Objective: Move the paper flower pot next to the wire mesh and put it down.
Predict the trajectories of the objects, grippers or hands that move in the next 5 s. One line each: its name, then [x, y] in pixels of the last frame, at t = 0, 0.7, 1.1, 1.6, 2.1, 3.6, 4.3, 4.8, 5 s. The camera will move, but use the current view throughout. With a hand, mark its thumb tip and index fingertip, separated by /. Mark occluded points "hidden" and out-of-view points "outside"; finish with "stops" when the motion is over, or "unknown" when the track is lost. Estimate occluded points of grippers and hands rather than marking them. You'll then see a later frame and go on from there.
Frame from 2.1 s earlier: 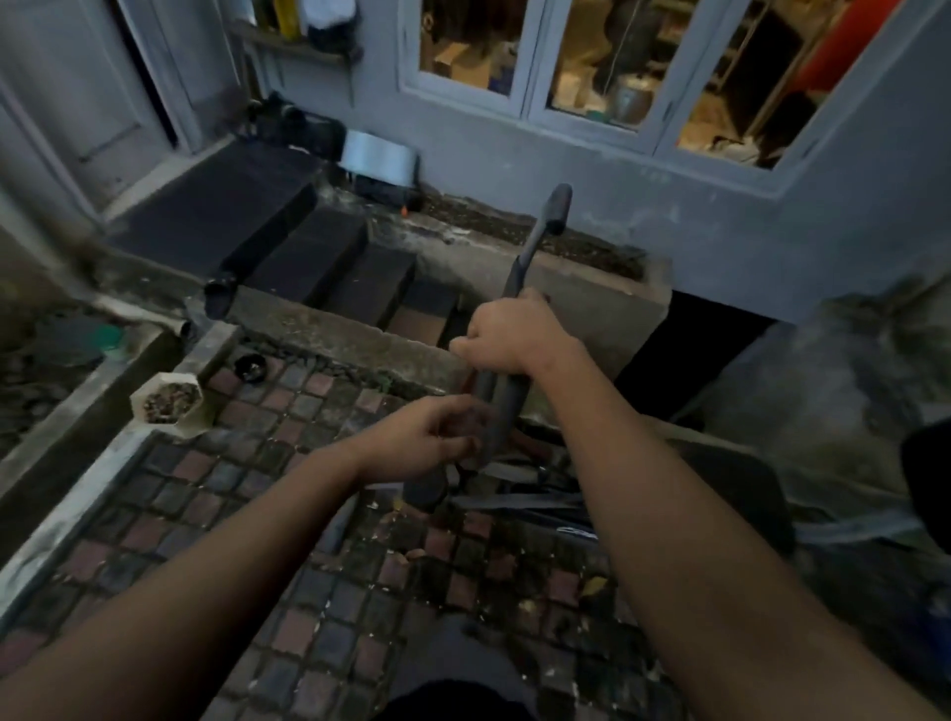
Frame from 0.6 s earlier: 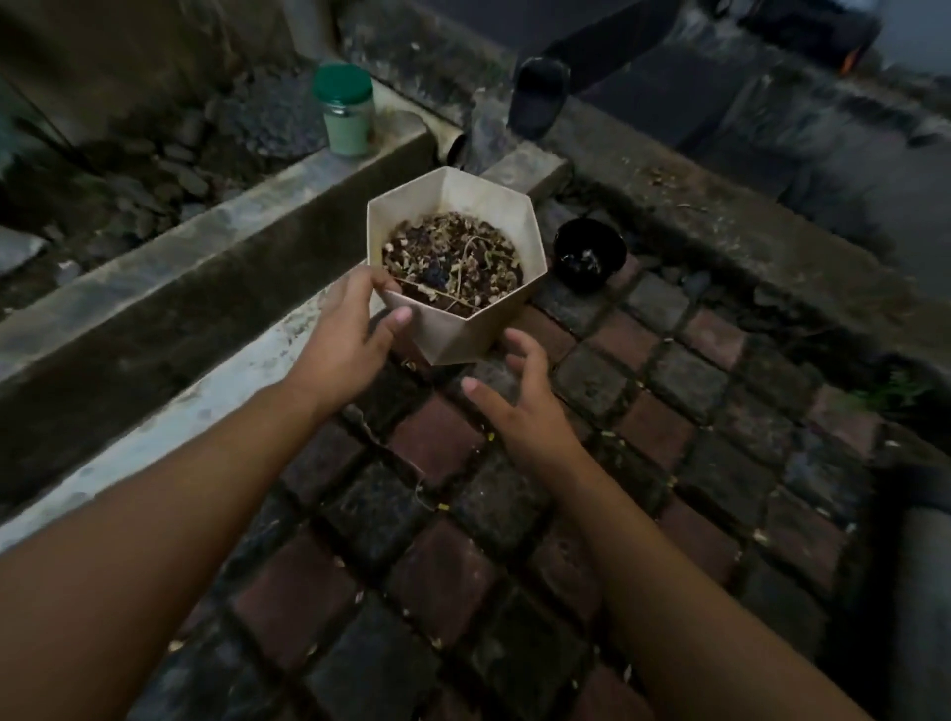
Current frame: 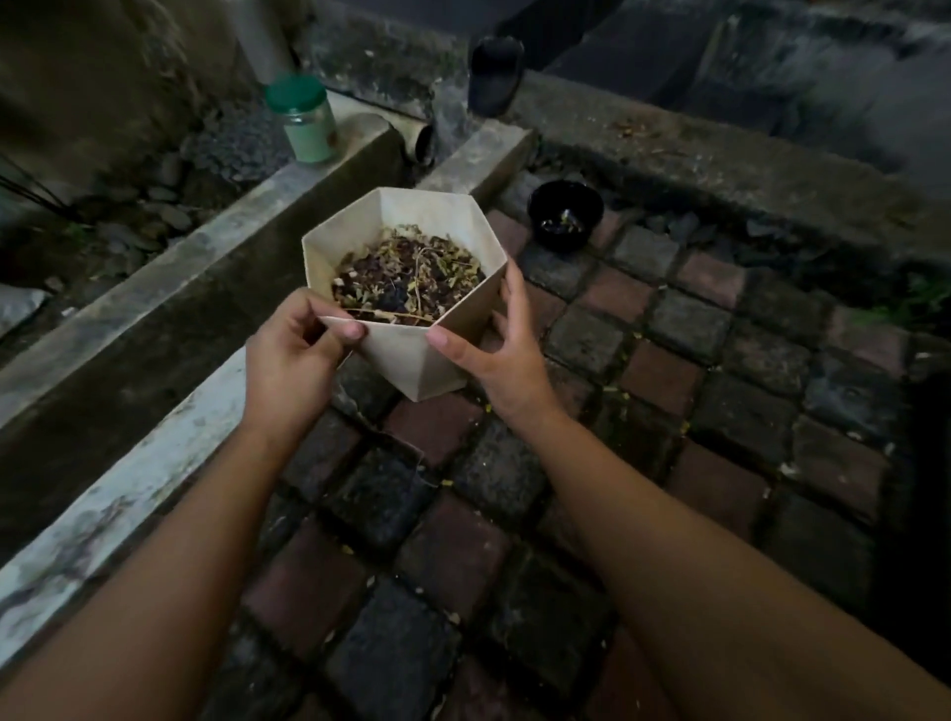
beige faceted flower pot with dried plant: [406, 293] [406, 297] [407, 297] [409, 306] outside hidden hidden hidden hidden
left hand: [351, 327]/[348, 329] [438, 385]/[360, 322] [438, 387]/[362, 320] [434, 384]/[363, 317] outside unknown
right hand: [424, 334]/[495, 262] [424, 371]/[481, 299] [433, 370]/[473, 300] [447, 360]/[488, 301] outside unknown

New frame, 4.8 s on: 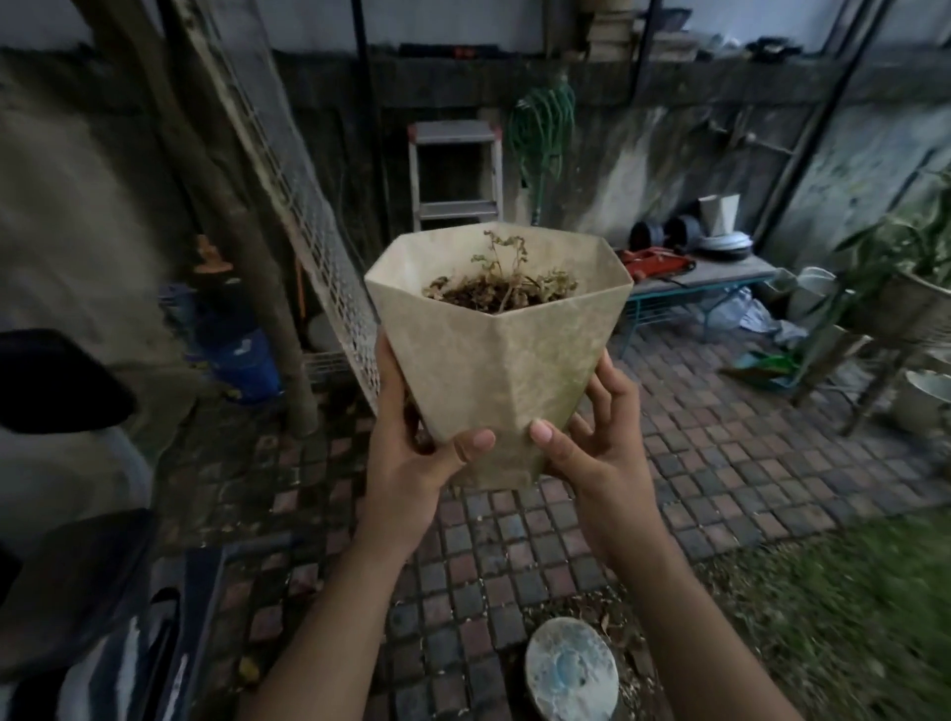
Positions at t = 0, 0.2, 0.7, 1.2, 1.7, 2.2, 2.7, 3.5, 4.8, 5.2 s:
beige faceted flower pot with dried plant: [498, 349] [508, 302] [515, 236] [493, 188] [500, 201] [491, 237] [449, 341] [442, 428] [436, 446] [433, 447]
left hand: [493, 430]/[398, 322] [505, 367]/[430, 279] [509, 284]/[462, 236] [491, 218]/[450, 191] [518, 211]/[464, 207] [514, 240]/[466, 240] [467, 351]/[430, 359] [459, 433]/[436, 441] [450, 460]/[425, 465] [429, 455]/[415, 458]
right hand: [532, 426]/[583, 349] [537, 357]/[584, 302] [535, 265]/[561, 238] [507, 211]/[526, 187] [523, 217]/[520, 202] [515, 251]/[502, 233] [467, 351]/[459, 333] [456, 429]/[445, 416] [447, 432]/[437, 427] [438, 431]/[427, 424]

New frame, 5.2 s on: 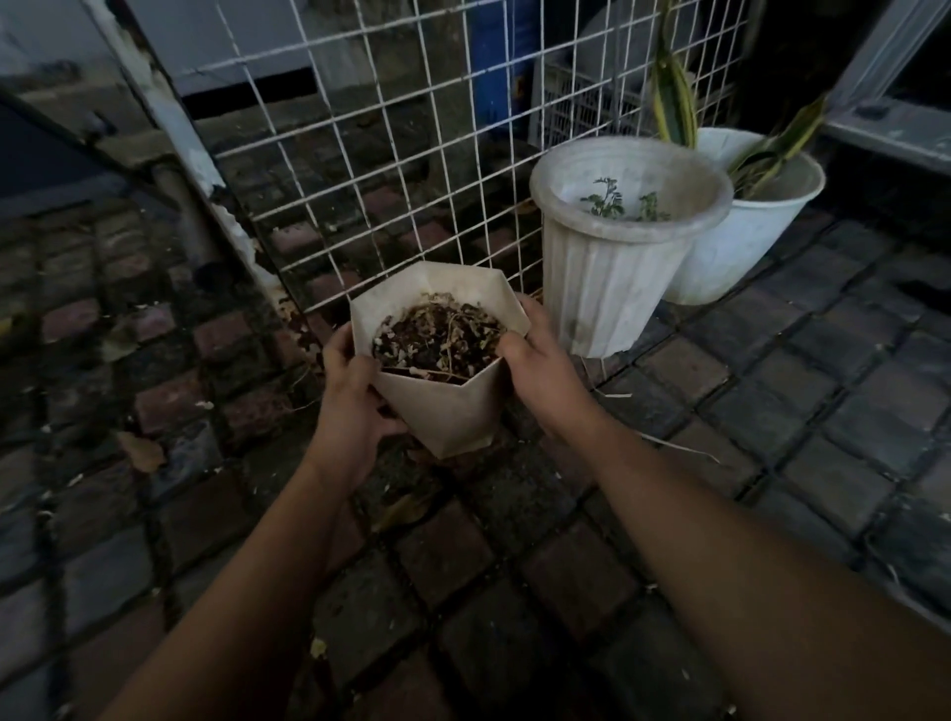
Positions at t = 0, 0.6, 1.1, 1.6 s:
beige faceted flower pot with dried plant: [440, 357] [443, 345] [456, 337] [455, 335]
left hand: [374, 348]/[366, 324] [411, 360]/[361, 316] [450, 346]/[391, 320] [469, 351]/[404, 331]
right hand: [504, 336]/[510, 296] [483, 347]/[521, 301] [513, 318]/[524, 272] [515, 324]/[529, 272]

